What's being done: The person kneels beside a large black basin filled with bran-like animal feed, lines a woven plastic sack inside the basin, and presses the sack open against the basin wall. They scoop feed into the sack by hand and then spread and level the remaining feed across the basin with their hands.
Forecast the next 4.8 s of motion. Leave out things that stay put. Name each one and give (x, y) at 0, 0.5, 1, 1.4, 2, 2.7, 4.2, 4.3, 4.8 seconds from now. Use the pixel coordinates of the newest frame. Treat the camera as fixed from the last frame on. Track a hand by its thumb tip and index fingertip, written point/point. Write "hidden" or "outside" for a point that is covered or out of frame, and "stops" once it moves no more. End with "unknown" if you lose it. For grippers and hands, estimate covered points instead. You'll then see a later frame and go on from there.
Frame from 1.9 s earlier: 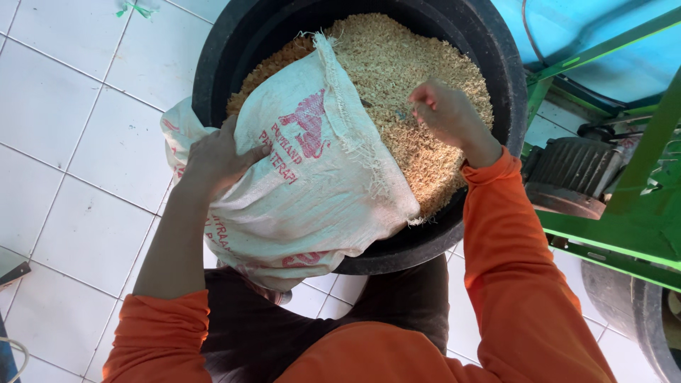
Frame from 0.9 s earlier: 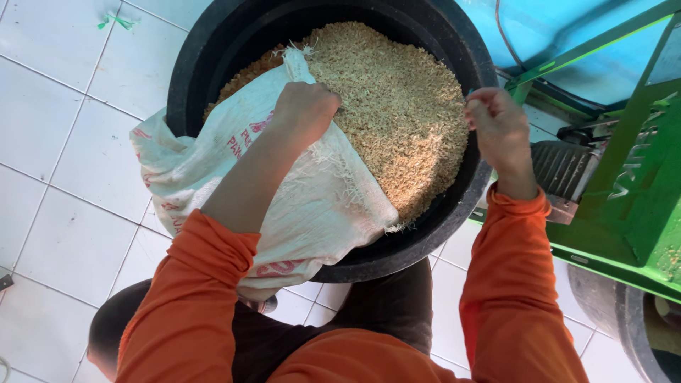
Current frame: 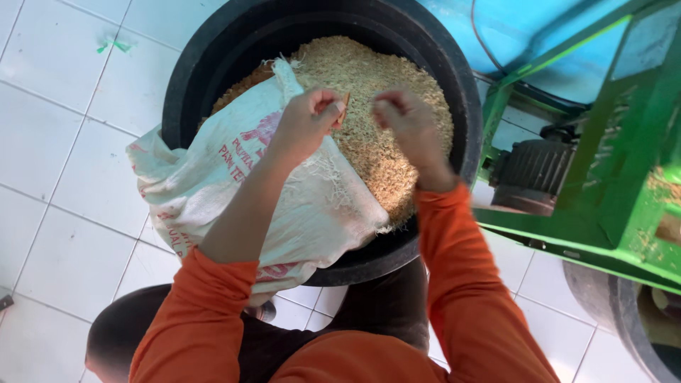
white woven sack with red print: (255, 191) (255, 191) (265, 197) (257, 192) (261, 203) (253, 216) (258, 218) (255, 218) (247, 218)
left hand: (340, 105)/(340, 106) (365, 111)/(361, 94) (273, 123)/(268, 116) (266, 121)/(257, 112) (249, 132)/(232, 131) (269, 197)/(221, 153) (268, 196)/(224, 147) (268, 196)/(223, 147) (289, 192)/(289, 163)
right hand: (384, 104)/(379, 103) (425, 105)/(422, 104) (410, 78)/(410, 71) (318, 125)/(314, 101) (350, 156)/(349, 147) (318, 212)/(324, 185) (330, 154)/(334, 150) (339, 151)/(341, 148) (321, 190)/(320, 187)

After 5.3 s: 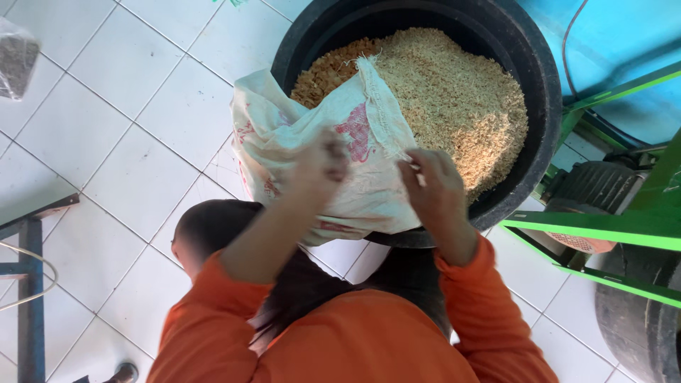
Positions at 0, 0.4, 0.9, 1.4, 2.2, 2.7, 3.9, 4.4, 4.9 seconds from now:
left hand: (320, 129)/(323, 143) (159, 275)/(160, 285) (201, 180)/(199, 175) (386, 178)/(390, 174) (362, 189)/(374, 180) (367, 186)/(374, 183) (341, 99)/(330, 96) (222, 58)/(193, 18) unknown
right hand: (399, 166)/(409, 156) (463, 202)/(467, 199) (429, 171)/(435, 167) (460, 149)/(461, 143) (435, 137)/(440, 135) (512, 272)/(512, 272) (417, 193)/(405, 187) (428, 164)/(412, 161) (430, 192)/(412, 195)

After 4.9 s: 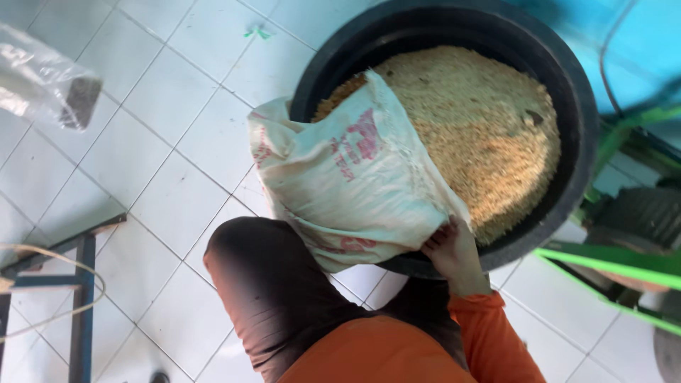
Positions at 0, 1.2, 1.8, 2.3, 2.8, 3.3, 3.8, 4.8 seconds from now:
white woven sack with red print: (351, 176) (358, 186) (355, 188) (353, 191) (354, 190) (354, 188) (355, 194) (343, 188)
small dark curved scrap: (534, 117) (534, 117) (534, 117) (534, 117) (540, 131) (571, 106) (605, 79) hidden
right hand: (453, 218)/(435, 220) (429, 204)/(409, 193) (425, 204)/(395, 199) (524, 147)/(527, 158) (541, 127)/(542, 126) (516, 138)/(516, 135) (608, 94)/(614, 90) (388, 73)/(386, 69)

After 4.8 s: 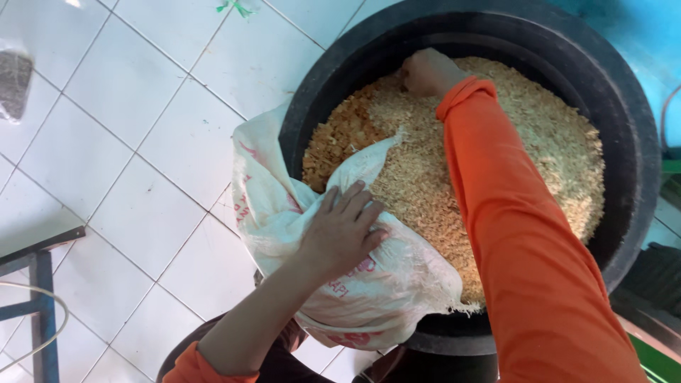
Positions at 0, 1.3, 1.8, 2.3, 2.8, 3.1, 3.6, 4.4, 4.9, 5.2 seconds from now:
white woven sack with red print: (340, 255) (343, 251) (331, 248) (334, 251) (343, 244) (345, 240) (350, 238) (345, 243) (353, 245) (344, 241)
left hand: (385, 236)/(380, 206) (382, 228)/(378, 199) (384, 228)/(377, 197) (381, 230)/(377, 198) (357, 199)/(330, 152) (355, 210)/(321, 206) (341, 196)/(316, 201) (337, 203)/(346, 187) (349, 240)/(360, 205) (364, 217)/(340, 177)
right hand: (399, 81)/(397, 74) (574, 73)/(577, 70) (378, 52)/(389, 59) (455, 42)/(459, 50) (647, 214)/(650, 209) (431, 294)/(419, 287) (414, 261)/(391, 246) (415, 261)/(388, 245) (407, 250)/(387, 235) (409, 257)/(395, 240)

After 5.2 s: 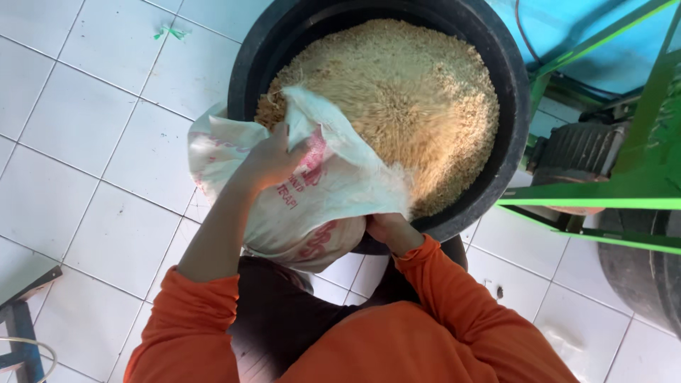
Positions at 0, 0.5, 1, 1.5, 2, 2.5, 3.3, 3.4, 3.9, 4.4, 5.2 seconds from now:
white woven sack with red print: (306, 181) (304, 181) (307, 160) (293, 169) (280, 168) (281, 171) (289, 170) (288, 169) (283, 165) (281, 165) (285, 170)
left hand: (313, 145)/(288, 126) (329, 162)/(302, 138) (271, 118)/(269, 111) (305, 144)/(298, 119) (254, 170)/(255, 151) (283, 177)/(254, 115) (291, 170)/(283, 139) (284, 175)/(286, 145) (274, 183)/(277, 133) (272, 176)/(269, 124) (270, 177)/(267, 120)
right hand: (365, 182)/(352, 175) (356, 165)/(344, 158) (362, 145)/(353, 141) (328, 175)/(320, 168) (342, 168)/(329, 162) (311, 168)/(302, 153) (324, 156)/(313, 151) (323, 158)/(307, 156) (316, 169)/(314, 142) (316, 183)/(317, 171) (310, 177)/(311, 154)

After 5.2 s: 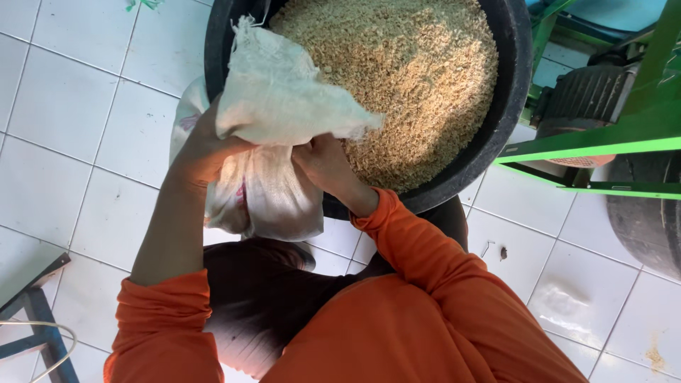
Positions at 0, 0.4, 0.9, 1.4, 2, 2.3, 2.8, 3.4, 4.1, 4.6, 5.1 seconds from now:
white woven sack with red print: (268, 138) (271, 142) (271, 144) (263, 156) (248, 148) (251, 149) (265, 138) (256, 140) (216, 147) (196, 129) (249, 128)
left hand: (251, 146)/(243, 84) (268, 135)/(241, 77) (247, 147)/(243, 89) (266, 165)/(252, 89) (206, 146)/(193, 107) (209, 150)/(200, 110) (227, 134)/(220, 93) (233, 139)/(224, 112) (192, 201)/(157, 175) (187, 168)/(112, 129) (240, 140)/(203, 94)
right hand: (296, 144)/(295, 119) (282, 163)/(274, 141) (295, 190)/(284, 158) (287, 174)/(282, 141) (321, 141)/(318, 142) (309, 135)/(286, 130) (344, 117)/(310, 114) (276, 211)/(270, 155) (177, 190)/(159, 176) (141, 121)/(125, 113) (226, 150)/(222, 126)

